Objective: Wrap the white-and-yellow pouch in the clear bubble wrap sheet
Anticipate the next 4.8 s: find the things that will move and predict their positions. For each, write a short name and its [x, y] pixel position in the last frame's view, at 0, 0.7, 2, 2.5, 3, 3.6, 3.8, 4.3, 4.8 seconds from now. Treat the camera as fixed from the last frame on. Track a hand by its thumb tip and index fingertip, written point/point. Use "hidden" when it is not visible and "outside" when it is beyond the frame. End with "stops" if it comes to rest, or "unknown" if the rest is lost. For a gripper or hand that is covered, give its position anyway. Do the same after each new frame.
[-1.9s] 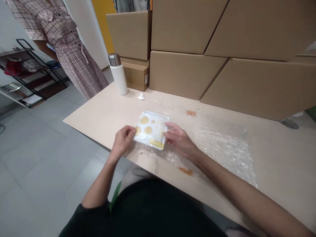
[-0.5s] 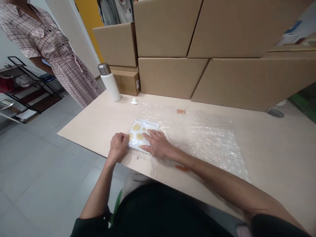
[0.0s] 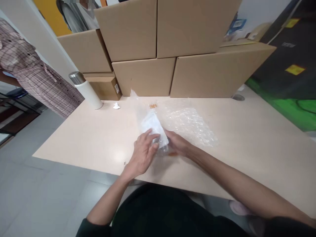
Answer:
white-and-yellow pouch: [154, 130] [157, 136] [193, 148] [175, 132] [167, 127] stops
clear bubble wrap sheet: [174, 126] [175, 126] [191, 145] [178, 137] [169, 131] stops
left hand: [156, 144]/[159, 137] [146, 132]/[141, 124] [179, 120]/[180, 109] [158, 117]/[173, 122] [162, 129]/[151, 114] [163, 143]/[161, 117] [162, 143]/[160, 116] [158, 140]/[160, 115] [159, 141]/[158, 114]

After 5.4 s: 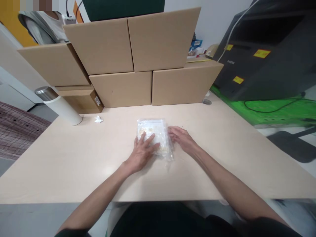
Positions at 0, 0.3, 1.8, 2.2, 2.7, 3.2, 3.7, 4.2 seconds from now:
white-and-yellow pouch: [152, 136] [156, 132] [138, 152] [141, 154] [129, 136] [129, 137] [115, 157] [138, 152]
clear bubble wrap sheet: [155, 140] [159, 139] [151, 148] [153, 148] [170, 139] [167, 141] [152, 148] [146, 143]
left hand: [155, 154]/[160, 145] [146, 137]/[148, 129] [96, 159]/[90, 155] [126, 157]/[124, 164] [113, 136]/[113, 142] [115, 142]/[112, 145] [107, 159]/[104, 155] [146, 156]/[145, 149]
right hand: [169, 128]/[169, 129] [167, 135]/[168, 126] [194, 119]/[197, 119] [184, 131]/[189, 119] [198, 124]/[201, 120] [200, 122]/[202, 118] [114, 161]/[114, 154] [147, 148]/[145, 144]

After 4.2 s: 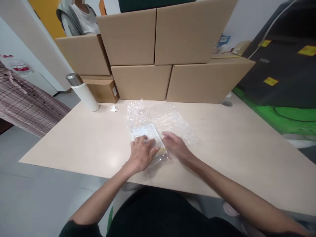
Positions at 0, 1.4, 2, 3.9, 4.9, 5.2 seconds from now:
white-and-yellow pouch: [149, 142] [166, 129] [171, 128] [166, 133] [158, 130] [159, 131]
clear bubble wrap sheet: [158, 133] [171, 124] [171, 122] [169, 137] [161, 134] [161, 135]
left hand: [157, 145]/[156, 139] [171, 139]/[169, 124] [181, 142]/[182, 130] [141, 114]/[149, 115] [155, 129]/[147, 121] [151, 133]/[154, 122]
right hand: [160, 137]/[157, 134] [175, 124]/[165, 127] [170, 118]/[174, 118] [177, 114]/[175, 112] [164, 117]/[171, 112] [156, 130]/[157, 118]

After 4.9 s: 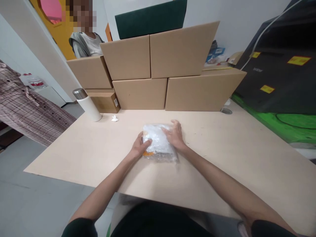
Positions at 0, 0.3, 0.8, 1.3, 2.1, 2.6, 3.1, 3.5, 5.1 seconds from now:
left hand: [153, 139]/[147, 130] [150, 142]/[153, 131] [156, 156]/[157, 135] [159, 137]/[155, 135] [161, 146]/[157, 127] [159, 154]/[157, 128] [160, 152]/[156, 133] [159, 165]/[157, 138] [149, 151]/[152, 143]
right hand: [163, 126]/[169, 121] [155, 140]/[156, 127] [158, 148]/[156, 132] [157, 144]/[155, 131] [158, 145]/[158, 129] [157, 147]/[158, 129] [158, 148]/[157, 132] [176, 135]/[177, 127] [177, 139]/[179, 127]

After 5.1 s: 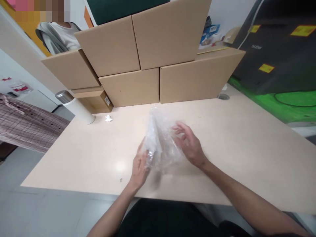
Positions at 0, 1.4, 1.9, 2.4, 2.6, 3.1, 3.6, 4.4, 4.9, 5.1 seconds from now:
white-and-yellow pouch: [152, 140] [137, 146] [138, 147] [114, 151] [114, 153] [112, 155] [130, 142] [137, 144] [162, 131] [162, 130]
clear bubble wrap sheet: [162, 140] [149, 141] [151, 142] [152, 141] [146, 143] [145, 140] [148, 134] [151, 132] [162, 125] [161, 124]
left hand: [146, 152]/[148, 143] [99, 168]/[72, 169] [124, 152]/[125, 159] [99, 159]/[100, 164] [100, 160]/[99, 166] [100, 163]/[97, 164] [126, 148]/[134, 145] [123, 143]/[118, 136] [177, 143]/[176, 132] [177, 144]/[175, 133]
right hand: [174, 138]/[175, 123] [176, 135]/[177, 130] [176, 137]/[178, 132] [179, 135]/[180, 129] [168, 132]/[169, 122] [114, 160]/[115, 155] [130, 147]/[128, 148] [137, 142]/[140, 146] [175, 122]/[173, 119] [162, 116]/[165, 117]

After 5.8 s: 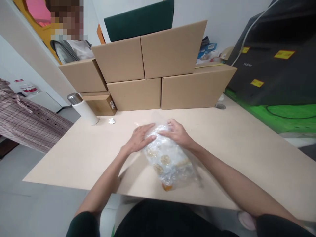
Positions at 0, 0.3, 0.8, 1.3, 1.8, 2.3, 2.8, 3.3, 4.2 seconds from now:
white-and-yellow pouch: [166, 156] [164, 155] [159, 142] stops
clear bubble wrap sheet: [168, 156] [168, 158] [162, 145] stops
left hand: [157, 137]/[157, 124] [152, 149]/[154, 130] unknown
right hand: [159, 132]/[163, 126] [157, 125]/[165, 121] [159, 121]/[159, 123] [157, 133]/[155, 126] [157, 133]/[157, 126] [161, 137]/[164, 126] [168, 149]/[166, 138] [172, 156]/[167, 151] [177, 144]/[177, 138]

